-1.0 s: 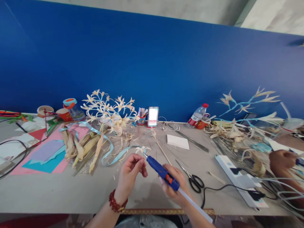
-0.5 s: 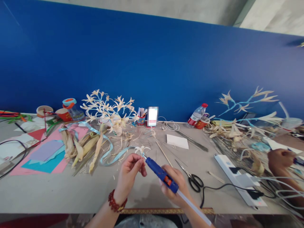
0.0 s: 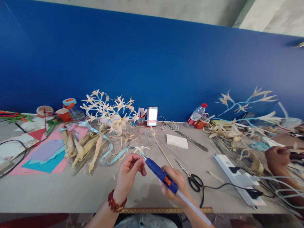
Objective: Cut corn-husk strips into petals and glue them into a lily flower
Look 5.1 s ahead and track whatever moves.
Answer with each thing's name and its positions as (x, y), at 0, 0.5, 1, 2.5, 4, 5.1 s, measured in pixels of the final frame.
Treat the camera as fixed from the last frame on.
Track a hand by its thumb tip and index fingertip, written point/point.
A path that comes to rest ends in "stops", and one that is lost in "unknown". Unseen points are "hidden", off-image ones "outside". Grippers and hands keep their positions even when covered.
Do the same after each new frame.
blue hot glue gun: (162, 174) (163, 174) (163, 175) (184, 149) (187, 153) (187, 153)
small corn-husk lily flower: (142, 150) (142, 151) (143, 151) (117, 148) (143, 153) (143, 156)
light blue paper strip: (121, 155) (121, 155) (121, 155) (134, 148) (148, 165) (145, 165)
left hand: (142, 158)/(142, 162) (143, 160)/(142, 163) (143, 160)/(142, 163) (118, 157)/(118, 155) (143, 161)/(143, 164) (144, 165)/(144, 168)
right hand: (162, 181)/(163, 179) (162, 179)/(163, 178) (162, 179)/(162, 177) (187, 154)/(188, 151) (150, 162)/(152, 162) (147, 159)/(148, 161)

